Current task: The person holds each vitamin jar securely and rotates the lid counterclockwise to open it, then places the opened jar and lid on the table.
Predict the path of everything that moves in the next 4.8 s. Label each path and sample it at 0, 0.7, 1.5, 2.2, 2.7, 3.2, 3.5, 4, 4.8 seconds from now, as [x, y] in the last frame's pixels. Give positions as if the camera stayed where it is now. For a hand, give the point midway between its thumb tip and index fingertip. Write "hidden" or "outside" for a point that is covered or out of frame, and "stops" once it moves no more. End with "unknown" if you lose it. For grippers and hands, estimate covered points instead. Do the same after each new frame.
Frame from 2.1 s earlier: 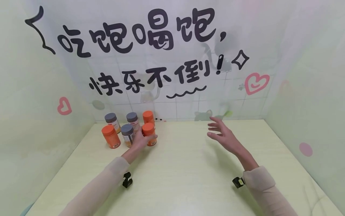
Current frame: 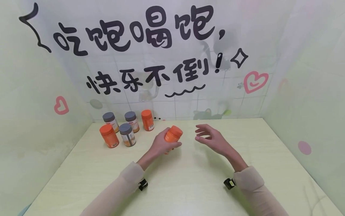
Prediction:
orange vitamin jar with orange lid: [171, 138] [180, 140] [184, 142] [185, 146] stops
left hand: [174, 138] [182, 141] [185, 144] [185, 149] stops
right hand: [191, 132] [186, 133] [183, 137] [180, 142] stops

